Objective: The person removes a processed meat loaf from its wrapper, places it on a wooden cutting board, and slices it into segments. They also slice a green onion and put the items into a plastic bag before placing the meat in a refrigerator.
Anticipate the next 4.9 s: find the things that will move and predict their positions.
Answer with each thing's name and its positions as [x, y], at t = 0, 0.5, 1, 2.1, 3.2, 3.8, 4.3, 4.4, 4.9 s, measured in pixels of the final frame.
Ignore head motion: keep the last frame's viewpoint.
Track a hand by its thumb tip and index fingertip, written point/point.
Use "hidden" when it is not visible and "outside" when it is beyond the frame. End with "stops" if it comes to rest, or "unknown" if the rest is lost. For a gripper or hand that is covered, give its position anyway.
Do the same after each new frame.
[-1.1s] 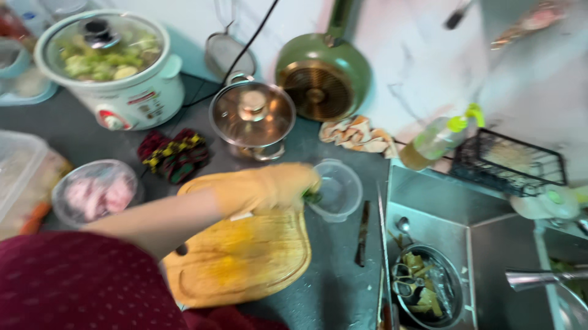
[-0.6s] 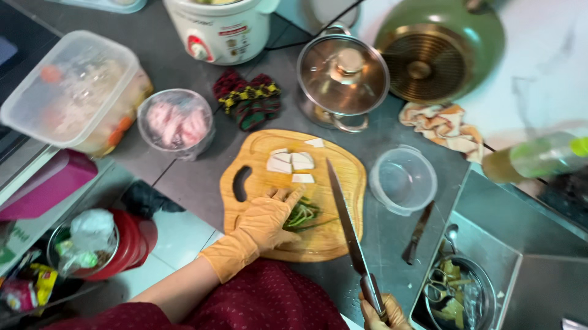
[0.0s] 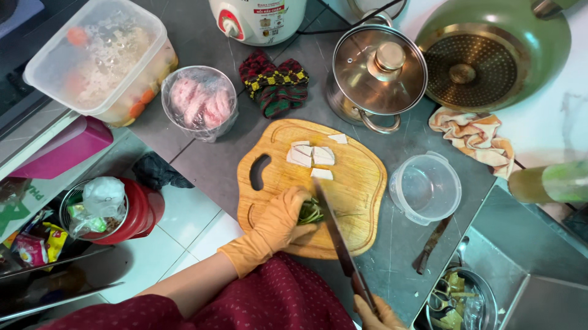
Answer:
large kitchen knife: [341, 249] [338, 249] [357, 246] [327, 246] [364, 258] [342, 263] [356, 259] [364, 259] [374, 265]
bunch of green onion: [310, 213] [309, 214] [311, 216] [315, 215] [330, 211] [334, 214] [323, 202] [327, 201] [350, 216]
left hand: [316, 233]/[312, 203] [310, 237]/[305, 209] [311, 234]/[314, 207] [305, 230]/[307, 227] [337, 229]/[336, 214] [328, 228]/[333, 225] [318, 216]/[325, 211] [325, 213]/[331, 208] [352, 234]/[357, 221]
right hand: [360, 301]/[359, 289] [353, 301]/[357, 295] [355, 300]/[356, 280] [338, 295]/[341, 290] [373, 304]/[359, 302] [345, 324]/[350, 305] [369, 306]/[352, 299] [376, 307]/[356, 300] [380, 311]/[361, 305]

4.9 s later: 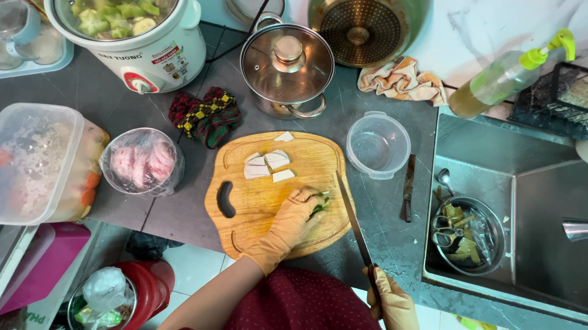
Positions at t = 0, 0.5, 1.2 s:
large kitchen knife: [359, 237] [357, 236] [347, 243]
bunch of green onion: [318, 204] [303, 212] [301, 213]
left hand: [327, 218]/[326, 205] [317, 226]/[308, 193] [290, 215]/[289, 208]
right hand: [379, 275]/[364, 278] [376, 272]/[367, 290] [373, 281]/[363, 289]

